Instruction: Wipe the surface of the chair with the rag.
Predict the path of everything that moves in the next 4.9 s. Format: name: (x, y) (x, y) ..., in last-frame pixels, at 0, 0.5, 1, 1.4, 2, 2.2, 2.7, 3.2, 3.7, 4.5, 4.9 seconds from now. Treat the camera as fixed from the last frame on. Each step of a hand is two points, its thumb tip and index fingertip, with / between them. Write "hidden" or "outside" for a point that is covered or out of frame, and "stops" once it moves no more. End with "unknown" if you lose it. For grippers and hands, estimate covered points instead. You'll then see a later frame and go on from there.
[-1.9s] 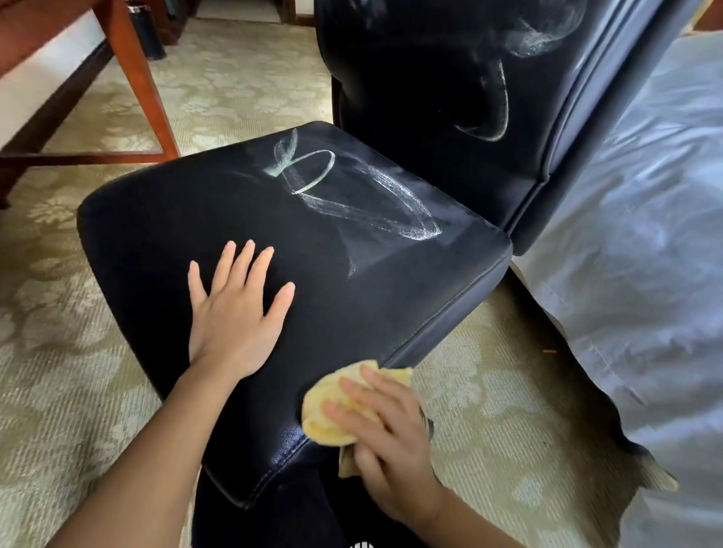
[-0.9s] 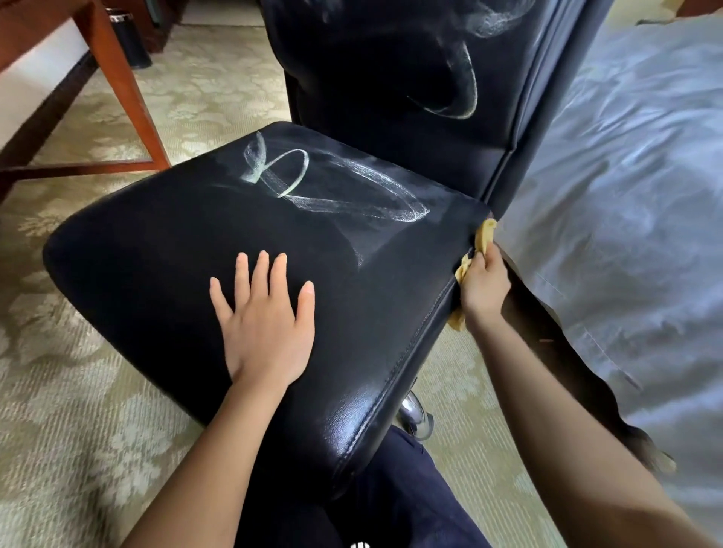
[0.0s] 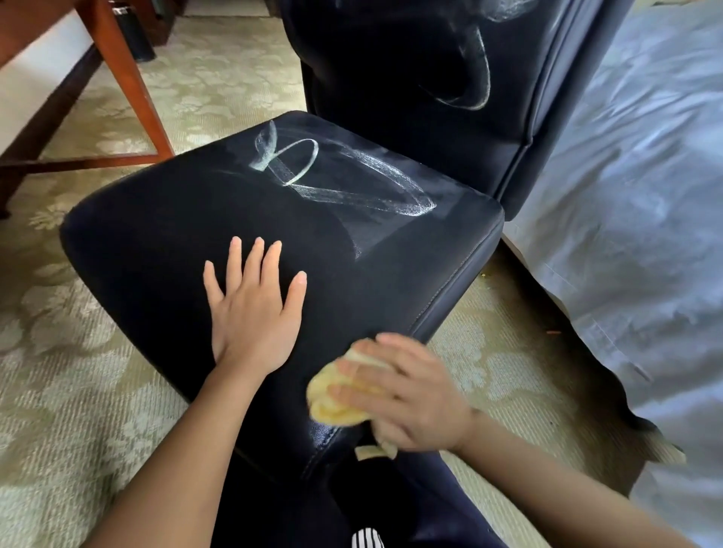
yellow rag: (339, 395) (450, 238) (365, 225) (363, 297) (438, 212) (409, 230) (406, 227) (445, 172) (356, 236) (427, 182) (392, 149)
black leather swivel chair: (367, 203) (361, 202) (348, 190) (350, 194) (355, 191) (355, 190) (354, 188) (348, 182) (352, 180) (346, 172) (334, 160)
left hand: (297, 269)/(271, 239) (305, 276)/(278, 238) (305, 271)/(277, 235) (303, 269)/(277, 234) (299, 269)/(273, 235) (300, 268)/(273, 235) (300, 269)/(273, 236) (302, 268)/(279, 248) (313, 267)/(289, 258) (349, 278)/(321, 264) (383, 277)/(359, 250)
right hand: (368, 395)/(335, 371) (454, 217)/(436, 201) (354, 226)/(343, 213) (356, 284)/(357, 306) (464, 156)/(442, 135) (395, 223)/(389, 213) (407, 236)/(403, 209) (450, 180)/(455, 174) (365, 246)/(350, 245) (430, 193)/(425, 181) (390, 147)/(392, 146)

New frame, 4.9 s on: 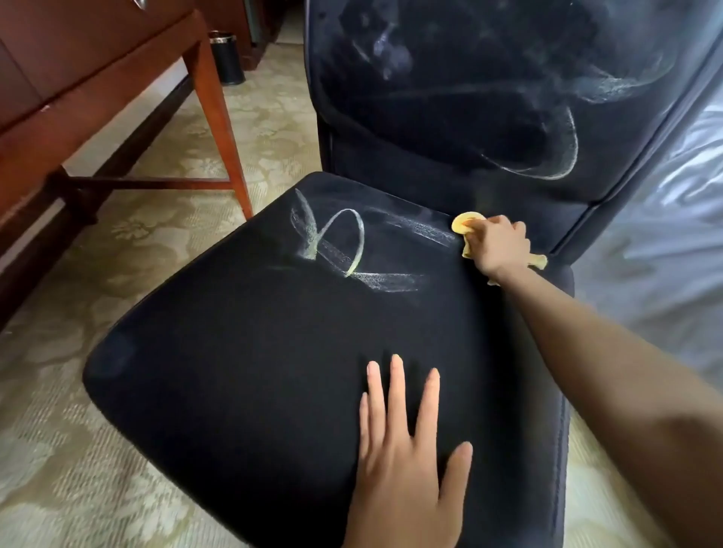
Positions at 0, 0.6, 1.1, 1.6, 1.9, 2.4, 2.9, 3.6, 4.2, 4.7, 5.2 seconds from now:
yellow rag: (472, 229) (363, 310) (446, 310) (444, 223) (406, 219) (327, 284) (325, 408) (557, 297) (483, 453) (404, 420) (369, 254)
black leather swivel chair: (412, 266) (400, 248) (396, 250) (379, 236) (360, 235) (335, 244) (321, 280) (312, 287) (313, 296) (308, 292) (301, 284)
left hand: (456, 431)/(428, 375) (330, 303)/(305, 256) (342, 316)/(323, 259) (360, 321)/(334, 291) (380, 336)/(345, 315) (347, 354)/(299, 283) (291, 375)/(257, 314) (329, 391)/(310, 330) (322, 390)/(294, 330) (320, 392)/(293, 330) (321, 387)/(288, 335)
right hand: (471, 229)/(472, 224) (375, 331)/(352, 323) (456, 322)/(438, 313) (451, 224)/(442, 217) (413, 221)/(402, 216) (334, 294)/(311, 285) (332, 426)/(297, 422) (562, 306)/(547, 289) (488, 487)/(472, 456) (417, 430)/(397, 423) (374, 250)/(351, 246)

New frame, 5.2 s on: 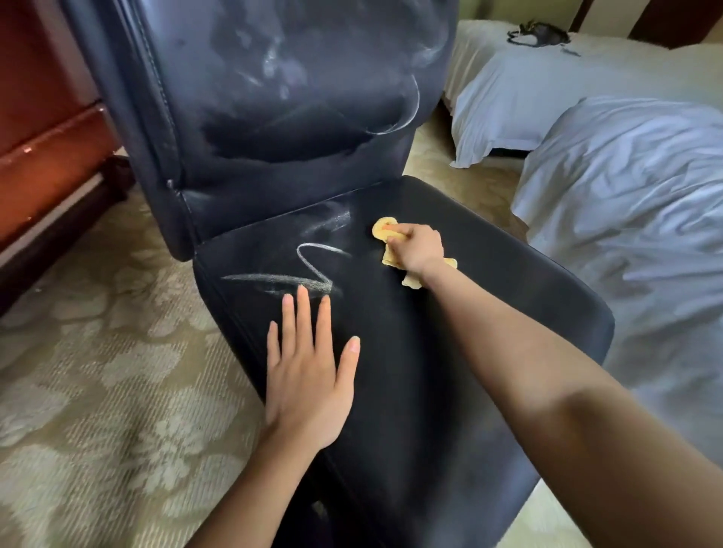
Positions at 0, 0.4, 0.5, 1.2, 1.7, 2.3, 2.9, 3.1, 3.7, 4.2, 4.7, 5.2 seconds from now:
yellow rag: (391, 242) (302, 259) (294, 281) (428, 329) (376, 244) (293, 349) (387, 266) (360, 234) (242, 307) (377, 384) (537, 422) (277, 348)
black leather swivel chair: (339, 249) (339, 231) (337, 236) (311, 250) (297, 263) (300, 268) (298, 272) (296, 269) (304, 263) (308, 280) (307, 282) (293, 270)
left hand: (350, 333)/(319, 295) (343, 330)/(308, 289) (345, 335)/(310, 290) (410, 386)/(394, 328) (317, 402)/(201, 326) (317, 408)/(215, 325) (286, 415)/(218, 336) (287, 414)/(222, 358) (286, 407)/(222, 359) (284, 411)/(211, 337) (286, 415)/(217, 343) (287, 410)/(220, 350)
right hand: (396, 238)/(375, 233) (309, 275)/(293, 267) (312, 299)/(295, 305) (435, 340)/(413, 323) (381, 247)/(373, 238) (310, 367)/(282, 363) (394, 278)/(383, 268) (365, 236)/(358, 231) (254, 318)/(227, 307) (386, 408)/(366, 384) (542, 459)/(528, 420) (288, 355)/(264, 346)

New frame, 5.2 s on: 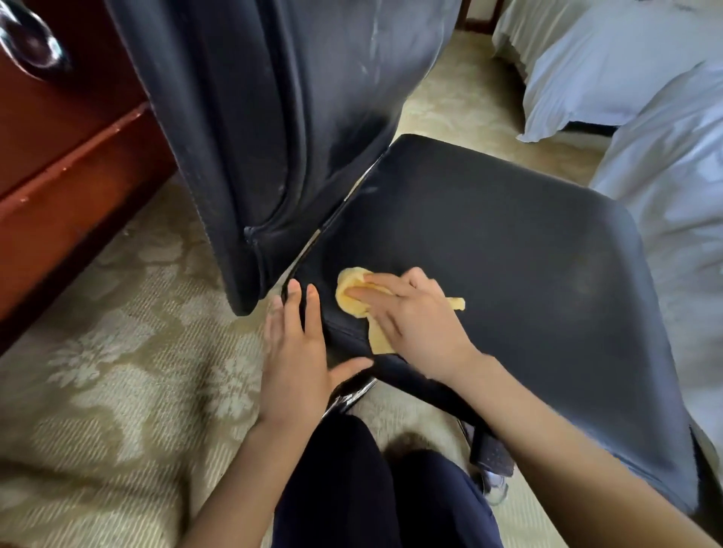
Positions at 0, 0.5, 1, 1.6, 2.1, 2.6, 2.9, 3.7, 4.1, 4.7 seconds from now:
yellow rag: (364, 298) (382, 186) (392, 163) (325, 227) (309, 282) (469, 354) (584, 414) (593, 263) (482, 273) (593, 434)
black leather swivel chair: (384, 226) (375, 230) (375, 232) (389, 210) (387, 213) (391, 216) (384, 224) (372, 226) stops
left hand: (373, 356)/(308, 296) (366, 340)/(308, 301) (359, 325)/(307, 290) (354, 320)/(298, 292) (356, 343)/(269, 310) (350, 345)/(303, 268) (378, 333)/(333, 263) (461, 372)/(421, 330) (465, 371)/(418, 328) (472, 367)/(420, 325)
right hand: (376, 306)/(350, 296) (399, 195)/(381, 179) (403, 182)/(391, 162) (338, 228)/(308, 216) (334, 338)/(293, 302) (482, 385)/(450, 366) (595, 463)/(564, 419) (594, 270)/(579, 252) (480, 285)/(460, 264) (586, 459)/(577, 429)

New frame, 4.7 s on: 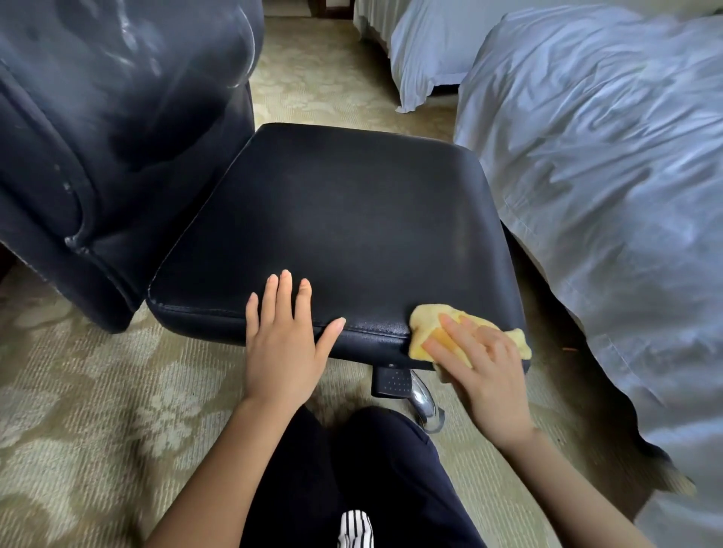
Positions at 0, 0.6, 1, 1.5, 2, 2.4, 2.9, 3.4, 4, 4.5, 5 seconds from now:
yellow rag: (446, 333) (441, 325) (360, 300) (277, 115) hidden hidden hidden outside hidden outside outside
black leather swivel chair: (260, 215) (255, 207) (249, 208) (235, 175) (235, 175) (235, 175) (225, 201) (231, 200) (236, 183) (250, 207) (247, 215)
left hand: (337, 311)/(297, 292) (336, 316)/(298, 294) (322, 313)/(304, 292) (248, 23)/(238, 115) unknown
right hand: (448, 355)/(432, 333) (441, 343)/(422, 322) (360, 325)/(341, 301) (249, 45)/(210, 44) unknown

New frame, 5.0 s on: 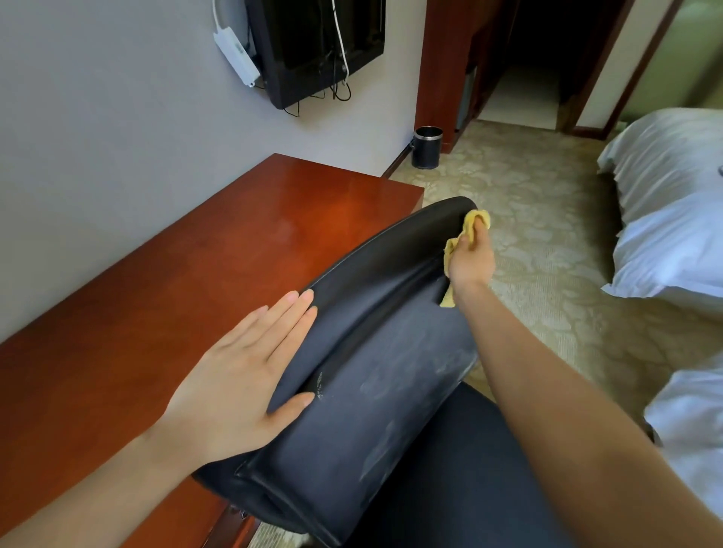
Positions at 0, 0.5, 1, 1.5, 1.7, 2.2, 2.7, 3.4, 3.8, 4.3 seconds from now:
yellow rag: (464, 240) (347, 350) (384, 316) (466, 220) (456, 202) (345, 350) (404, 300) (467, 252) (358, 368) (362, 341)
black leather swivel chair: (407, 429) (411, 420) (400, 429) (406, 425) (409, 426) (413, 421) (409, 422) (411, 428) (419, 424) (417, 418)
left hand: (314, 383)/(308, 312) (283, 370)/(311, 307) (282, 370)/(310, 311) (286, 371)/(314, 312) (283, 365)/(312, 309) (281, 365)/(312, 305) (285, 369)/(313, 310) (283, 362)/(312, 306) (281, 362)/(309, 305) (276, 368)/(313, 306)
right hand: (468, 237)/(477, 218) (341, 374)/(324, 356) (390, 333)/(379, 315) (475, 209)/(480, 191) (454, 205)/(450, 193) (328, 376)/(317, 354) (414, 320)/(397, 304) (465, 264)/(471, 244) (348, 392)/(332, 365) (378, 361)/(350, 344)

